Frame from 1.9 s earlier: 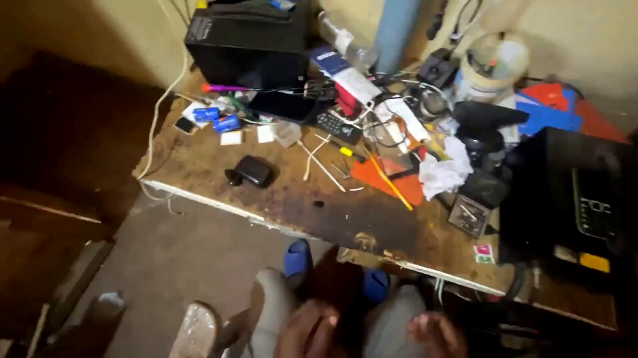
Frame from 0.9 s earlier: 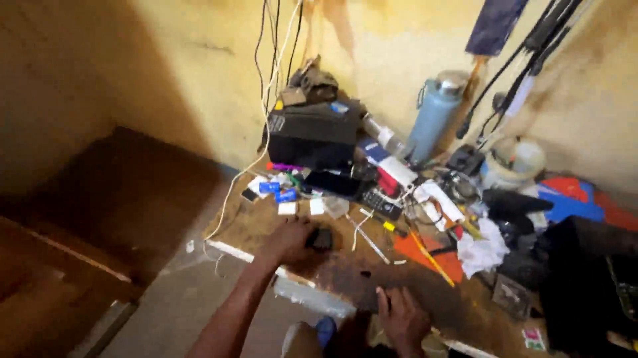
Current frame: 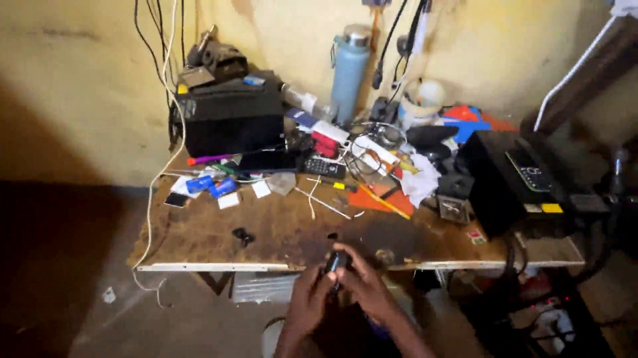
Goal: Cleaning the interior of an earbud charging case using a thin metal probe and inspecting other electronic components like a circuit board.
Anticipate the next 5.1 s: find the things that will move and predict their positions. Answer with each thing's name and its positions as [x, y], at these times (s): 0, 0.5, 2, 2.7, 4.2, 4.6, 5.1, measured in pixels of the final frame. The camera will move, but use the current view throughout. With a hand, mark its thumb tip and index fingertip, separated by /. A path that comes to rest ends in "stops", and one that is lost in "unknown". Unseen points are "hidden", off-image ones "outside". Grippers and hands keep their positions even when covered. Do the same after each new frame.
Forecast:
black earbud charging case: [336, 265] [300, 264] [301, 259] [302, 271] [293, 269] [299, 267] [314, 253]
thin metal probe: [325, 205] [325, 205] [325, 205] [325, 205] [335, 269] [370, 260] [380, 255]
left hand: [331, 273]/[337, 268] [282, 270]/[285, 249] [288, 266]/[293, 240] [279, 265]/[290, 256] [288, 265]/[283, 253] [295, 268]/[298, 252] [313, 253]/[306, 234]
right hand: [337, 270]/[334, 247] [311, 268]/[311, 254] [327, 241]/[316, 242] [340, 225]/[332, 216] [324, 268]/[317, 262] [351, 263]/[341, 262] [365, 252]/[353, 246]

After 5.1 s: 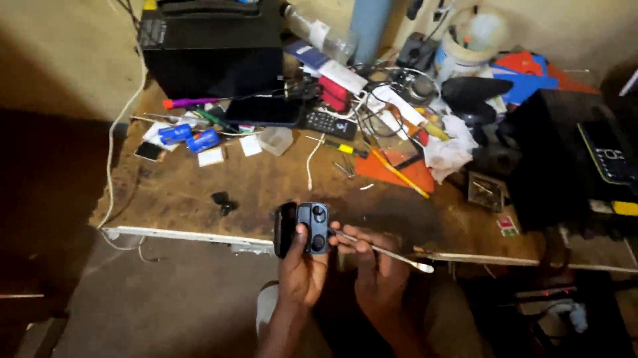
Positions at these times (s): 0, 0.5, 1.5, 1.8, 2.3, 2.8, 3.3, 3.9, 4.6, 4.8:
black earbud charging case: [304, 229] [307, 229] [304, 229] [305, 229] [311, 236] [325, 240] [324, 245] [317, 250] stops
thin metal probe: [382, 251] [373, 258] [346, 275] [363, 269] [385, 251] [412, 231] [391, 244] [387, 265] [397, 252] [397, 252]
left hand: [303, 229]/[298, 204] [304, 229]/[299, 203] [302, 229]/[296, 207] [303, 228]/[302, 211] [300, 233]/[311, 209] [319, 244]/[320, 225] [320, 242]/[319, 231] [318, 243]/[320, 230] [311, 240]/[315, 230] [311, 239]/[316, 230]
right hand: [364, 243]/[350, 231] [355, 251]/[345, 243] [339, 261]/[328, 252] [344, 257]/[342, 248] [377, 247]/[368, 247] [396, 232]/[383, 229] [384, 243]/[371, 235] [365, 253]/[350, 252] [387, 249]/[374, 246] [385, 250]/[373, 246]

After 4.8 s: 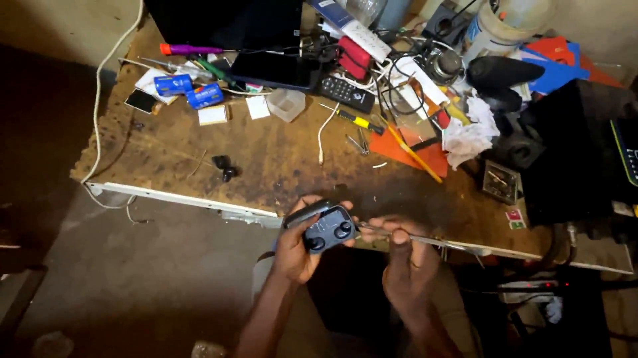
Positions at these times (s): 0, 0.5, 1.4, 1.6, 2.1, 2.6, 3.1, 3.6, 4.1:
black earbud charging case: [324, 226] [323, 222] [324, 216] [323, 217] [326, 224] [327, 239] [332, 244] [339, 218] [342, 227]
thin metal probe: [421, 239] [411, 240] [408, 254] [406, 254] [424, 254] [405, 237] [391, 225] [379, 214] [381, 225]
left hand: [319, 215]/[324, 206] [320, 213]/[331, 195] [311, 211]/[339, 190] [307, 207]/[341, 195] [308, 215]/[343, 203] [282, 216]/[352, 213] [297, 206]/[349, 216] [338, 227]/[343, 201] [345, 237]/[354, 207]
right hand: [401, 235]/[385, 229] [388, 233]/[375, 228] [381, 251]/[370, 240] [377, 252]/[363, 240] [394, 251]/[383, 245] [397, 262]/[376, 248] [330, 270]/[337, 224] [367, 231]/[364, 209] [373, 250]/[367, 219]

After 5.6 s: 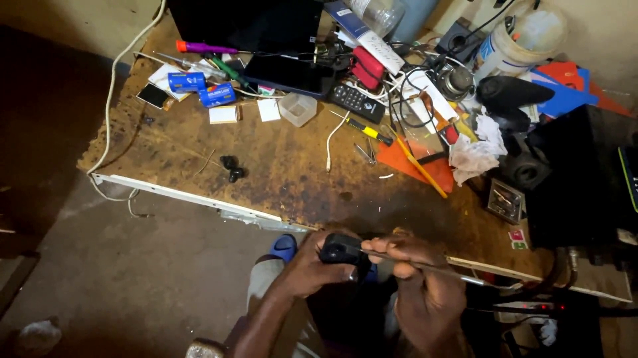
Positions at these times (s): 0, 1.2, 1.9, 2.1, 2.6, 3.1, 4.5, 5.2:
black earbud charging case: [346, 256] [345, 255] [335, 262] [334, 265] [332, 280] [337, 277] [304, 241] [501, 353]
thin metal probe: [429, 267] [441, 245] [410, 257] [420, 261] [427, 293] [412, 284] [357, 181] [357, 181]
left hand: [357, 269]/[358, 250] [342, 247]/[345, 232] [299, 221]/[356, 224] [301, 224]/[360, 229] [305, 234]/[368, 248] [314, 230]/[362, 243] [283, 210]/[320, 214] [481, 302]/[525, 333]
right hand: [402, 269]/[391, 254] [422, 250]/[401, 245] [397, 263]/[379, 263] [403, 268]/[383, 266] [390, 286]/[382, 266] [378, 274]/[366, 263] [366, 205]/[364, 191] outside

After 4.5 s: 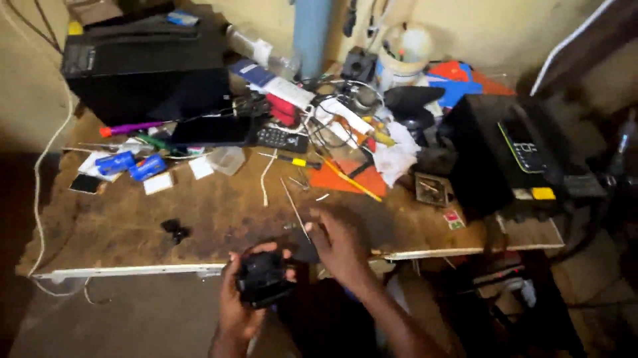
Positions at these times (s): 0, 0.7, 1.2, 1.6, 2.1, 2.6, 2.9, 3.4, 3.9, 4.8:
black earbud charging case: [263, 278] [464, 329] [459, 327] [411, 311] [274, 322] [246, 336] [252, 328] [253, 320] [261, 311] [262, 330]
small thin blade: hidden hidden hidden hidden [313, 299] [269, 300] [280, 298] [280, 290] [290, 294] [304, 300]
left hand: [235, 256]/[273, 248] [433, 287]/[480, 303] [424, 289]/[468, 303] [382, 274]/[421, 275] [242, 297]/[289, 290] [215, 308]/[265, 304] [223, 303]/[270, 296] [226, 299]/[272, 288] [242, 291]/[274, 283] [245, 298]/[285, 303]
right hand: [310, 229]/[309, 216] [527, 333]/[505, 323] [579, 317]/[568, 316] [585, 348]/[584, 341] [327, 331]/[319, 320] [283, 320]/[279, 316] [290, 314]/[285, 313] [287, 304]/[284, 305] [286, 302]/[283, 290] [301, 306]/[299, 314]

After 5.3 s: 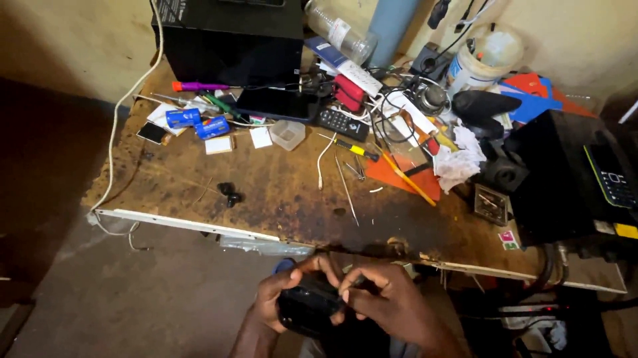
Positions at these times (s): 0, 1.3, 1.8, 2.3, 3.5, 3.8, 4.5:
black earbud charging case: [309, 304] [318, 293] [321, 294] [322, 303] [332, 299] [329, 306] [328, 295]
left hand: [299, 271]/[334, 284] [314, 256]/[341, 265] [317, 260]/[331, 269] [321, 264]/[344, 283] [326, 266]/[350, 285] [328, 268]/[348, 290] [326, 258]/[340, 268]
right hand: [341, 291]/[345, 302] [341, 281]/[338, 279] [338, 276]/[334, 276] [347, 285]/[343, 286] [343, 279]/[340, 282] [345, 284]/[341, 289] [346, 278]/[338, 269]

